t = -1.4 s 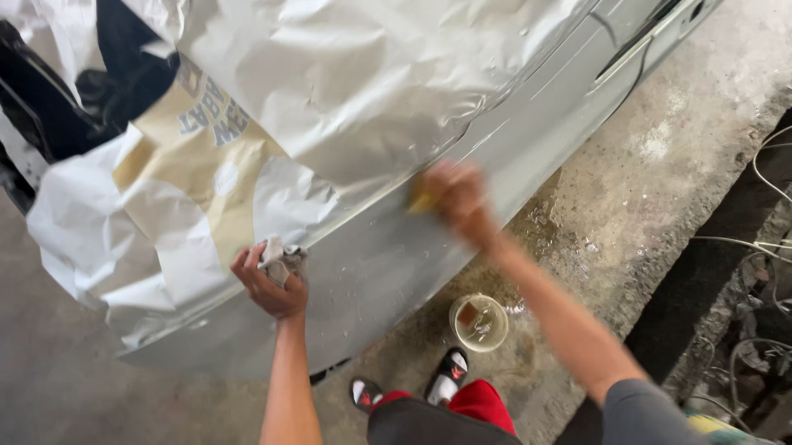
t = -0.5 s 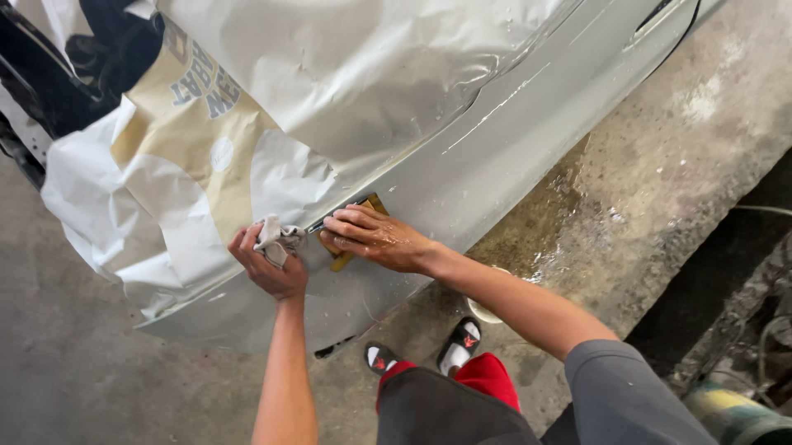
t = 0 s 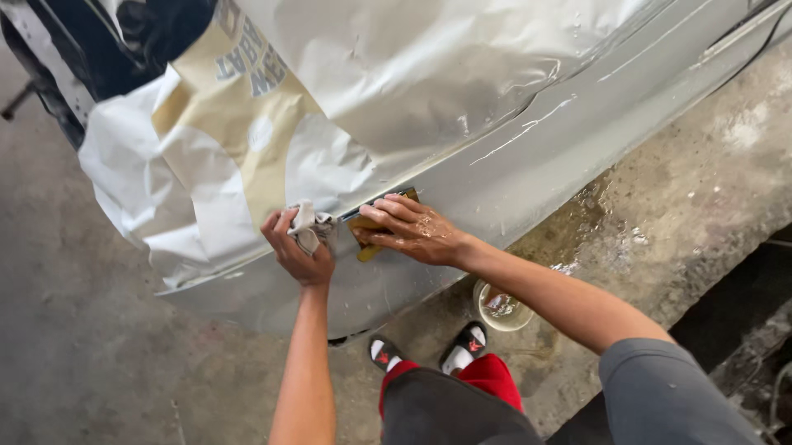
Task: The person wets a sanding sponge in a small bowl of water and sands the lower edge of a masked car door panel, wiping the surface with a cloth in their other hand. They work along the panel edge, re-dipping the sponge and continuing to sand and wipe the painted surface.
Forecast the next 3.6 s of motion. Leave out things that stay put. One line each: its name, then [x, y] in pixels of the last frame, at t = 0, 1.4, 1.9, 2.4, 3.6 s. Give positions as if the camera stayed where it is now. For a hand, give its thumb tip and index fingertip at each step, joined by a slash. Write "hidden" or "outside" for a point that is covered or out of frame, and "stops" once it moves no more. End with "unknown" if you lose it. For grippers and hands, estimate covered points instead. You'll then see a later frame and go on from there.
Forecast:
yellow sanding block with black sandpaper: [381, 224] [508, 134] [581, 74] outside [603, 70]
left hand: [308, 227]/[293, 210] [315, 212]/[298, 198] [312, 216]/[297, 201] stops
right hand: [401, 237]/[379, 226] [517, 134]/[500, 125] [565, 97]/[561, 73] [648, 22]/outside [606, 90]/[593, 55]

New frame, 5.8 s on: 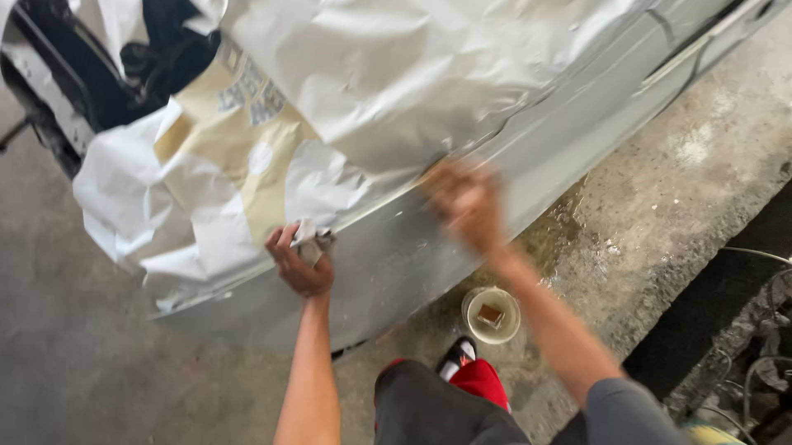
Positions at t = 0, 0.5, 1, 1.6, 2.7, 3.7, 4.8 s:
yellow sanding block with black sandpaper: [439, 179] [482, 152] [513, 133] [470, 164] [451, 206] [555, 234] [594, 335]
crumpled whitish cloth: [312, 242] [326, 238] [340, 235] [344, 237] [322, 235] [384, 225] [506, 336]
left hand: [310, 240]/[295, 225] [326, 236]/[312, 223] [337, 235]/[325, 219] [342, 235]/[331, 219] [322, 234]/[309, 218] [385, 218]/[375, 204] [507, 329]/[514, 317]
right hand: [500, 165]/[452, 170] [461, 158]/[461, 142] [493, 141]/[518, 131] [450, 160]/[478, 149] [430, 202]/[469, 192] [544, 230]/[581, 222] [592, 331]/[599, 333]

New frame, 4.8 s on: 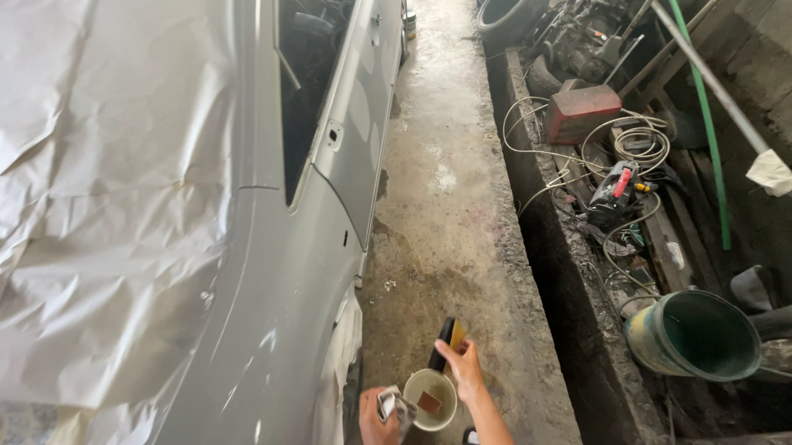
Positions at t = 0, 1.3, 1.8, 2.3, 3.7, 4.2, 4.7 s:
yellow sanding block with black sandpaper: [448, 342] [426, 392] [294, 287] [220, 366] [277, 205] [245, 282] [251, 230]
crumpled whitish cloth: [395, 407] [414, 440] [326, 404] outside outside [169, 432] [218, 349]
left hand: [391, 400]/[386, 387] [413, 441]/[406, 427] [328, 412]/[315, 388] outside outside [171, 421]/[148, 422] [217, 346]/[202, 341]
right hand: [438, 343]/[455, 338] [418, 403]/[425, 376] [316, 301]/[282, 268] [233, 353]/[206, 344] [277, 220]/[270, 176] [259, 295]/[240, 259] [261, 259]/[252, 219]

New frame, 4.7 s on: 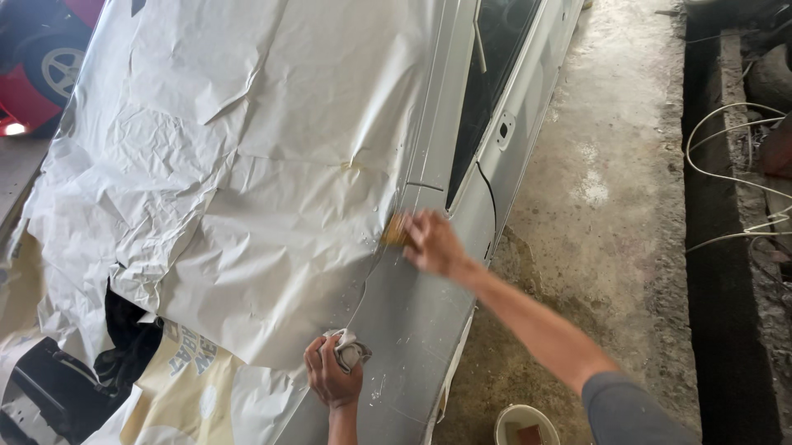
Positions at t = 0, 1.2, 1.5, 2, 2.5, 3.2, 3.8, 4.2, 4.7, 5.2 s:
yellow sanding block with black sandpaper: [398, 230] [546, 308] [593, 331] [616, 364] [595, 375] [616, 381] [561, 358] [535, 345] [454, 322] [421, 250]
crumpled whitish cloth: [348, 350] [521, 351] [551, 379] [564, 407] [556, 433] [555, 403] [513, 370] [453, 377] [334, 349] [337, 365]
left hand: [347, 346]/[335, 337] [533, 329]/[525, 321] [569, 354]/[558, 343] [581, 391]/[571, 375] [579, 406]/[573, 400] [593, 405]/[562, 390] [542, 376]/[514, 364] [474, 369]/[449, 360] [346, 342]/[332, 338] [342, 363]/[331, 361]
right hand: [401, 262]/[403, 219] [567, 303]/[550, 283] [625, 323]/[601, 309] [651, 359]/[621, 339] [624, 349]/[586, 340] [648, 353]/[591, 344] [595, 343]/[546, 337] [537, 331]/[524, 332] [448, 298]/[450, 308] [413, 222]/[438, 227]

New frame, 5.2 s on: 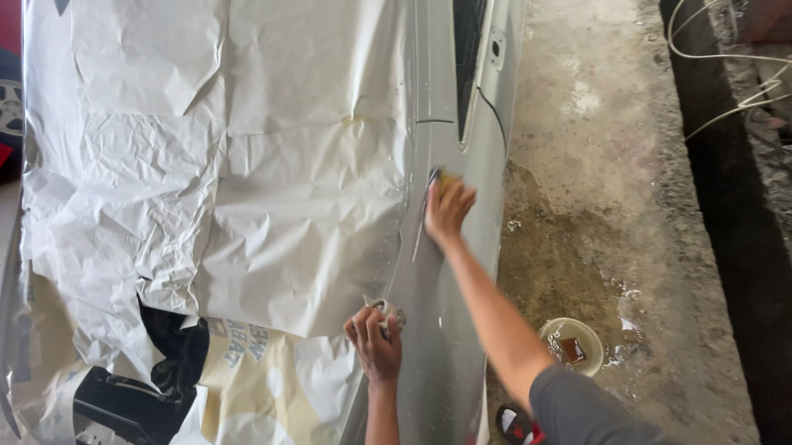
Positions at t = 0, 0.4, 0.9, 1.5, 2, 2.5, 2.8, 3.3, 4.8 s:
yellow sanding block with black sandpaper: [442, 188] [438, 197] [447, 138] [439, 206] [445, 161] [436, 124] [415, 193] [422, 143] [410, 234]
right hand: [428, 161]/[453, 161] [425, 179]/[445, 172] [432, 156]/[449, 148] [423, 194]/[440, 188] [431, 159]/[445, 152] [417, 151]/[444, 131] [404, 202]/[420, 172] [408, 164]/[426, 140] [419, 233]/[412, 223]

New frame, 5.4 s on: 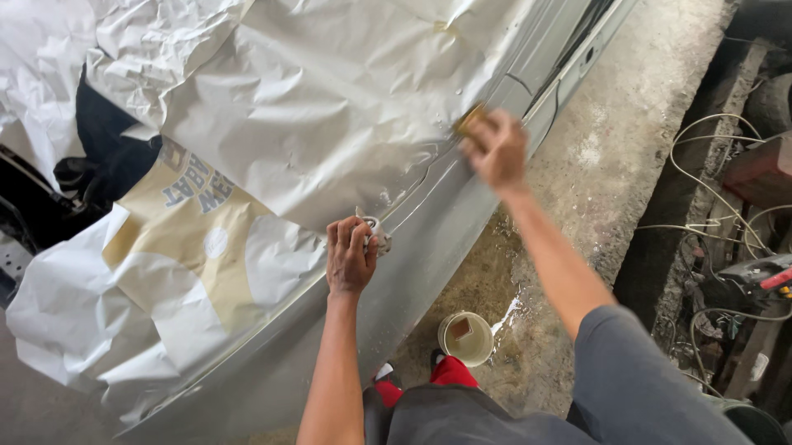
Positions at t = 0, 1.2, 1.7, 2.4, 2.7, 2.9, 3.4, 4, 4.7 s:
yellow sanding block with black sandpaper: [473, 125] [421, 183] [431, 169] [356, 264] [361, 251] [388, 224] [421, 198] [359, 265] [432, 189]
crumpled whitish cloth: [374, 236] [369, 235] [315, 284] [299, 292] stops
left hand: [375, 235]/[367, 231] [365, 237]/[359, 234] [295, 285]/[296, 283] [282, 289]/[284, 288] [285, 284]/[285, 284] stops
right hand: [442, 160]/[447, 143] [409, 198]/[412, 185] [417, 196]/[405, 200] [379, 261]/[364, 257] [384, 255]/[366, 253] [395, 243]/[374, 245] [406, 230]/[387, 227] [381, 261]/[372, 261] [423, 211]/[415, 203]

